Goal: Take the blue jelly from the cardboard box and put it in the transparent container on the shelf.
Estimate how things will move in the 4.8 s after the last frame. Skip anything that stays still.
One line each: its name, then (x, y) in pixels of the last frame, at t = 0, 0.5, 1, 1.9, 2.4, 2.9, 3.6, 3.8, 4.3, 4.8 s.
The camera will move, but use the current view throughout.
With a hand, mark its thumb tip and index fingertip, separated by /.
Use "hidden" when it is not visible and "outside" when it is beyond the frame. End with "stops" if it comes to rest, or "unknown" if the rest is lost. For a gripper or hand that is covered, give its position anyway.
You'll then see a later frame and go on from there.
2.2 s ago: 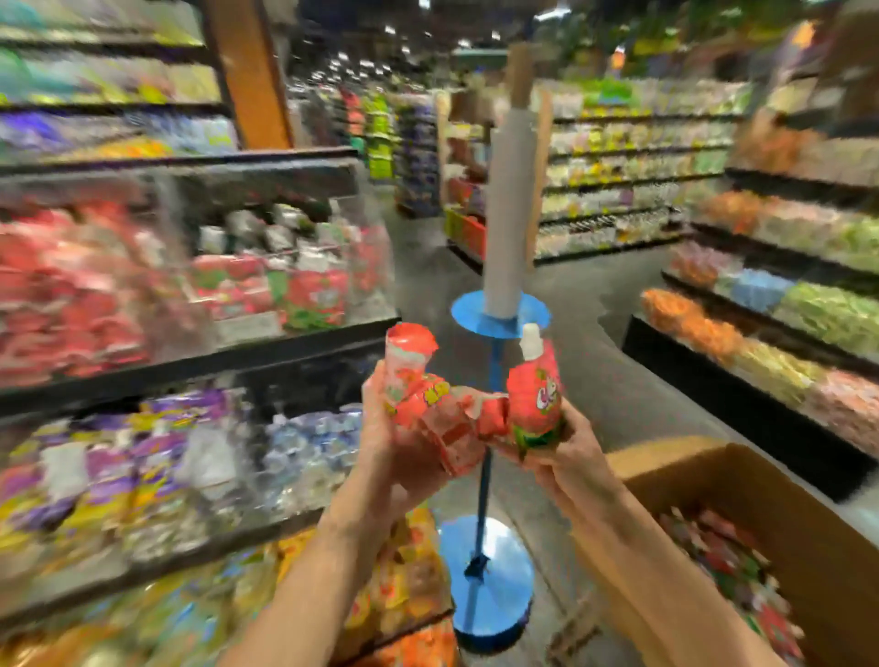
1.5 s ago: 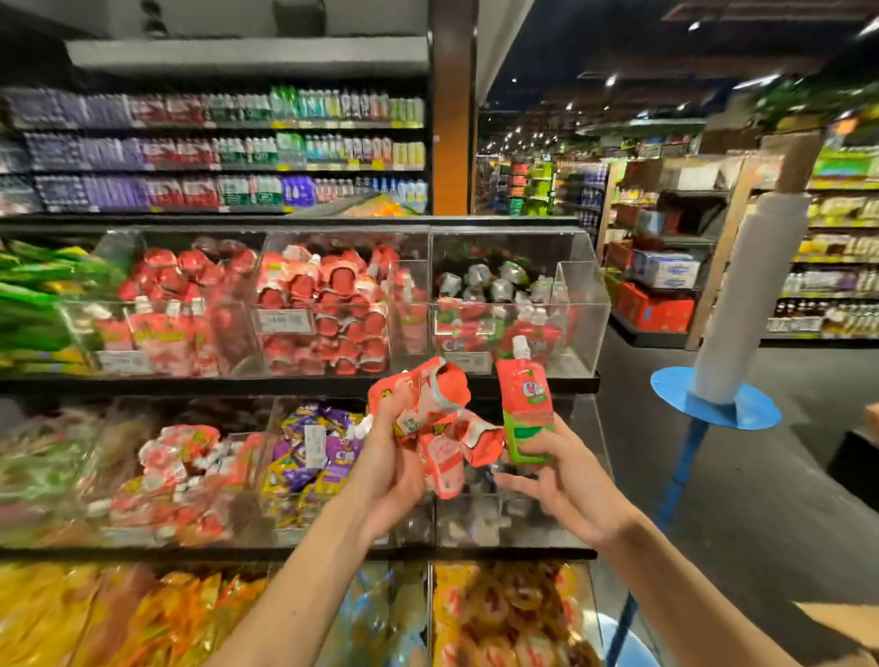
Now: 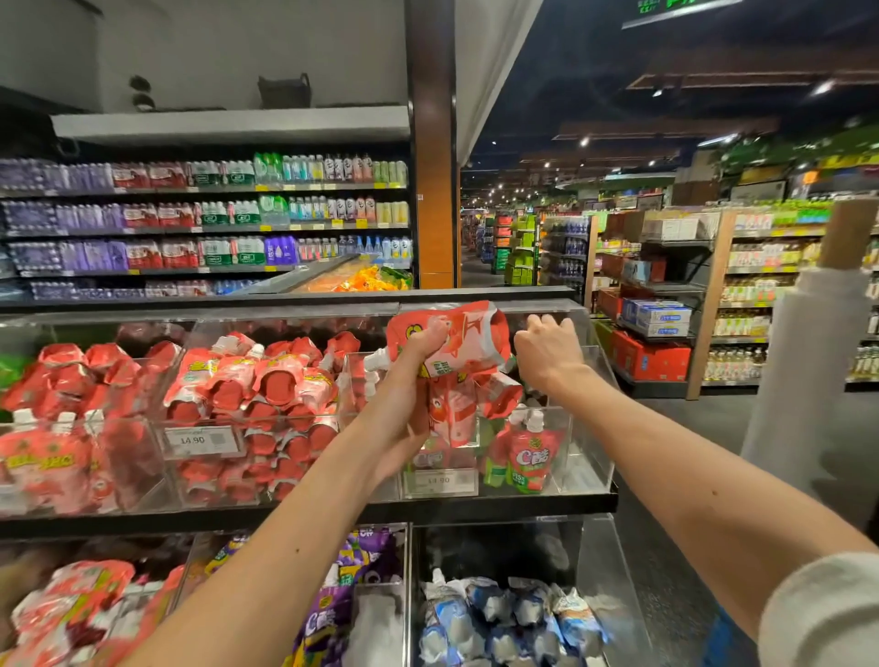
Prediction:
red jelly pouch: (446, 340) (388, 354) (220, 445) outside outside outside (92, 363) (121, 372) (137, 350) (81, 360)
bunch of red jelly pouches: (467, 402) (411, 427) (255, 529) outside outside outside (68, 390) (86, 391) (74, 386) (69, 391)
left hand: (451, 329)/(476, 344) (389, 340)/(423, 365) (207, 431)/(275, 441) outside outside outside (84, 352)/(94, 370) (113, 340)/(118, 360) (144, 348)/(136, 345) (78, 362)/(100, 341)
right hand: (535, 351)/(527, 349) (491, 329)/(496, 339) (266, 470)/(244, 482) outside outside outside (32, 395)/(73, 385) (55, 392)/(96, 381) (45, 386)/(86, 373) (31, 391)/(83, 382)

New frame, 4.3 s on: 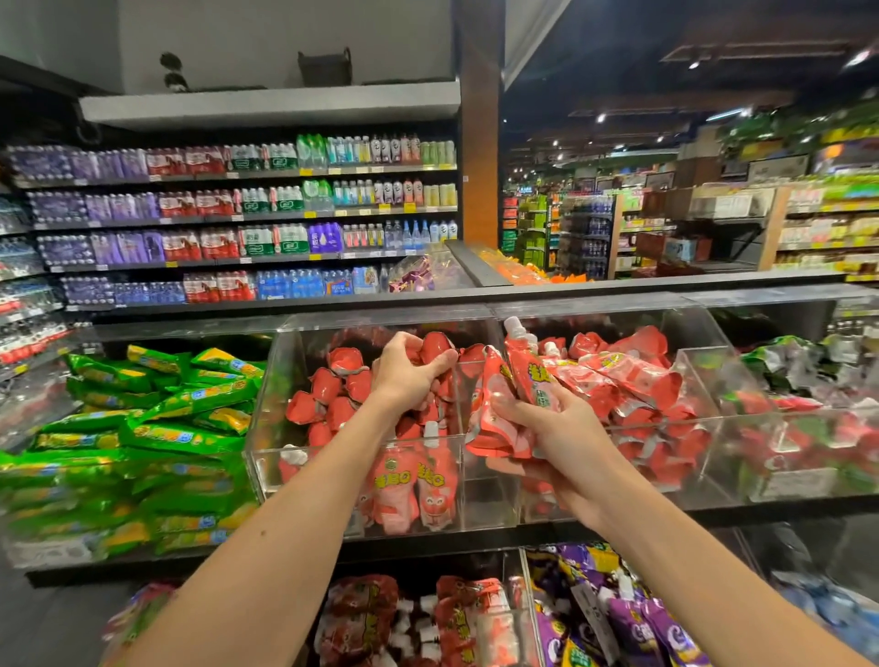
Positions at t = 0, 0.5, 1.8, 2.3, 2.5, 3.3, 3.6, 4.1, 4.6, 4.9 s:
red jelly pouch: (437, 352) (407, 366) hidden hidden hidden hidden hidden hidden hidden hidden
bunch of red jelly pouches: (510, 399) (496, 404) (398, 362) (409, 357) (410, 358) hidden hidden hidden hidden hidden
left hand: (457, 350)/(425, 346) (411, 368)/(418, 344) (366, 355)/(353, 346) (364, 342)/(352, 347) (364, 340)/(362, 340) (430, 573)/(440, 560) outside unknown
right hand: (488, 400)/(502, 383) (472, 406)/(483, 392) (379, 380)/(405, 340) (416, 351)/(427, 350) (420, 355)/(434, 354) (501, 652)/(506, 654) outside unknown

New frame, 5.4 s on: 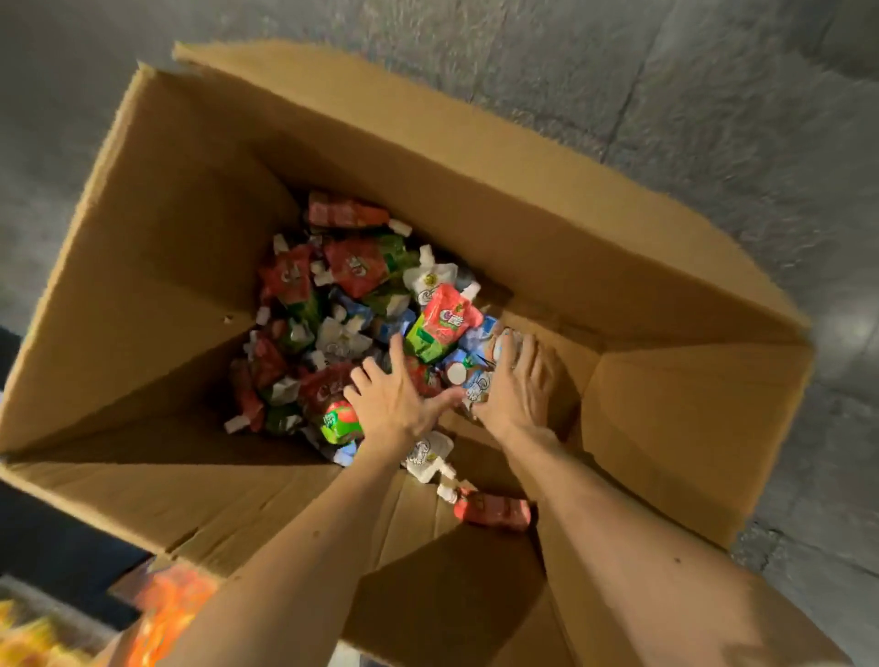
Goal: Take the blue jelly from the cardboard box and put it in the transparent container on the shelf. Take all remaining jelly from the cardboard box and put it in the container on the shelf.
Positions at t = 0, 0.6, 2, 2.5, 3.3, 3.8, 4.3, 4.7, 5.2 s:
left hand: (462, 387)/(388, 338) (406, 426)/(421, 369) unknown
right hand: (464, 401)/(510, 330) (470, 403)/(496, 365) unknown

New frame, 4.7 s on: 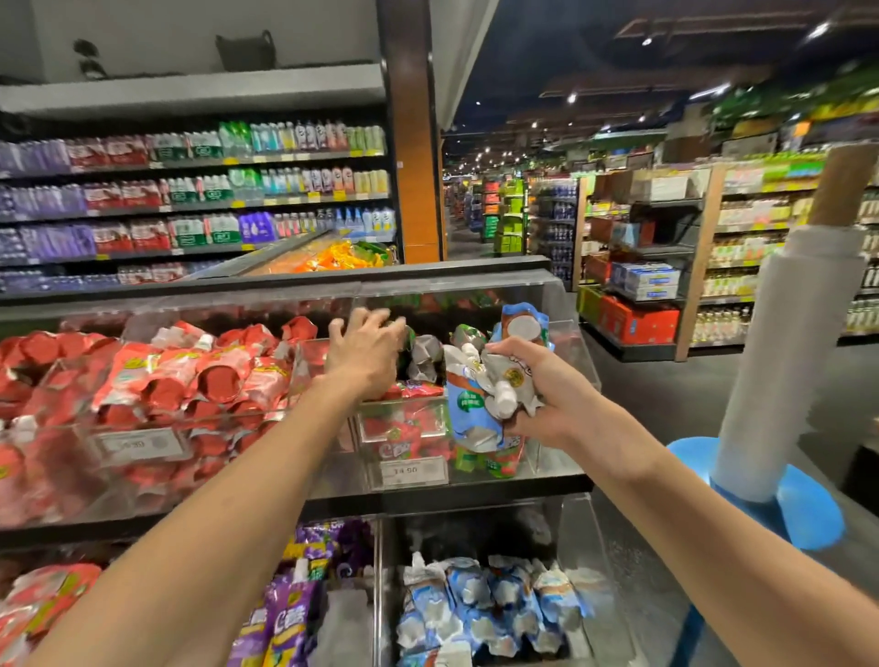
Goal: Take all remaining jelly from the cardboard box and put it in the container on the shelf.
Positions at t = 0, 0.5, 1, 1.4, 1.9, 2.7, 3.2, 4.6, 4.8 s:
red and green jelly pouch: (416, 352) (393, 335) stops
blue jelly pouch: (471, 408) (462, 542) (459, 592) hidden hidden hidden hidden hidden hidden
bunch of blue and white jelly pouches: (516, 362) (521, 488) (543, 597) (513, 588) (493, 592) (491, 560) (484, 561) hidden hidden
left hand: (388, 345)/(404, 316) (481, 595)/(472, 525) (465, 598)/(450, 559) (424, 584)/(418, 567) (477, 571)/(467, 550) (450, 575)/(460, 535) (442, 588)/(456, 543) outside outside
right hand: (475, 352)/(462, 358) (482, 486)/(475, 498) (514, 609)/(522, 607) (486, 600)/(490, 598) (475, 605)/(476, 625) (517, 571)/(502, 549) (494, 565)/(499, 555) outside outside

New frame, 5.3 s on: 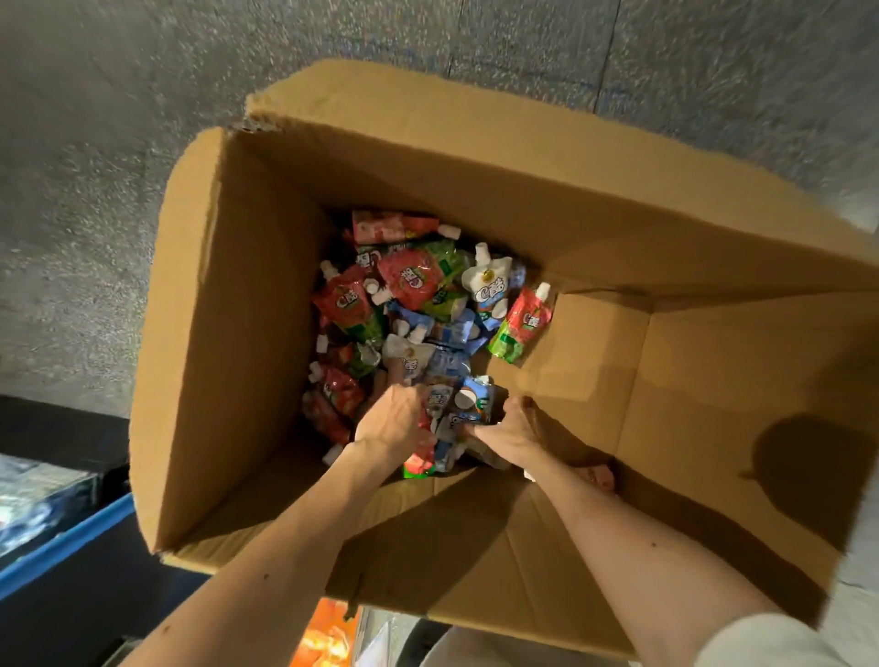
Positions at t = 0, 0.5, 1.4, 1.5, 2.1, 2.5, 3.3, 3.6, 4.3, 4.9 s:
red and green jelly pouch: (419, 454) (416, 412) (426, 435) (399, 509) hidden hidden hidden hidden outside outside
red and green jelly pouch: hidden (446, 380) (428, 348) (401, 395) hidden hidden hidden hidden hidden hidden
blue and white coconut jelly pouches: (471, 410) (505, 393) (521, 386) (511, 391) hidden hidden outside hidden outside hidden
left hand: (430, 435)/(426, 399) (456, 376)/(426, 370) (417, 375)/(420, 344) (380, 434)/(389, 405) unknown
right hand: (459, 426)/(499, 410) (495, 411)/(501, 411) (493, 397)/(495, 390) (474, 417)/(483, 386) unknown

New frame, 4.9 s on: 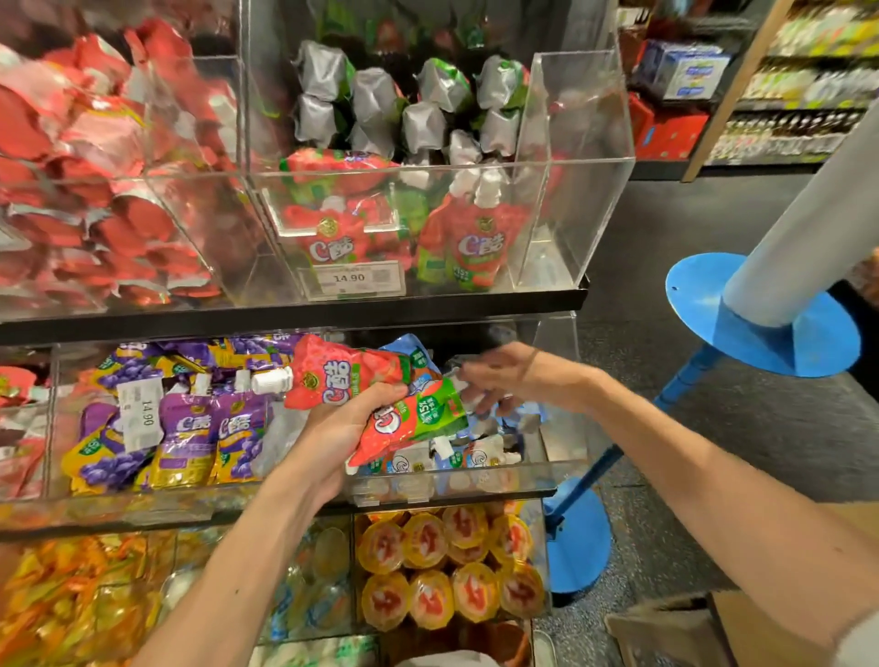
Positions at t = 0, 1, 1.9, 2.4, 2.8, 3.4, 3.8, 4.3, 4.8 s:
red and green jelly pouch: (409, 419) (433, 422) (460, 269) outside (429, 40) (439, 63) (446, 71) hidden hidden
red and green jelly pouch: (343, 375) (376, 370) (329, 69) outside (369, 12) (383, 57) (393, 54) hidden hidden
blue jelly pouch: (411, 360) (509, 394) hidden hidden hidden hidden hidden hidden hidden
left hand: (408, 391)/(403, 388) (432, 392)/(424, 390) (407, 75)/(419, 114) (241, 2)/outside (296, 34)/outside (396, 73)/(376, 17) (379, 88)/(370, 25) (856, 495)/(825, 501) outside
right hand: (465, 376)/(464, 395) (499, 448)/(497, 437) (471, 268)/(487, 230) outside (440, 84)/(445, 31) (421, 86)/(443, 36) (447, 93)/(462, 50) (778, 544)/(773, 555) outside

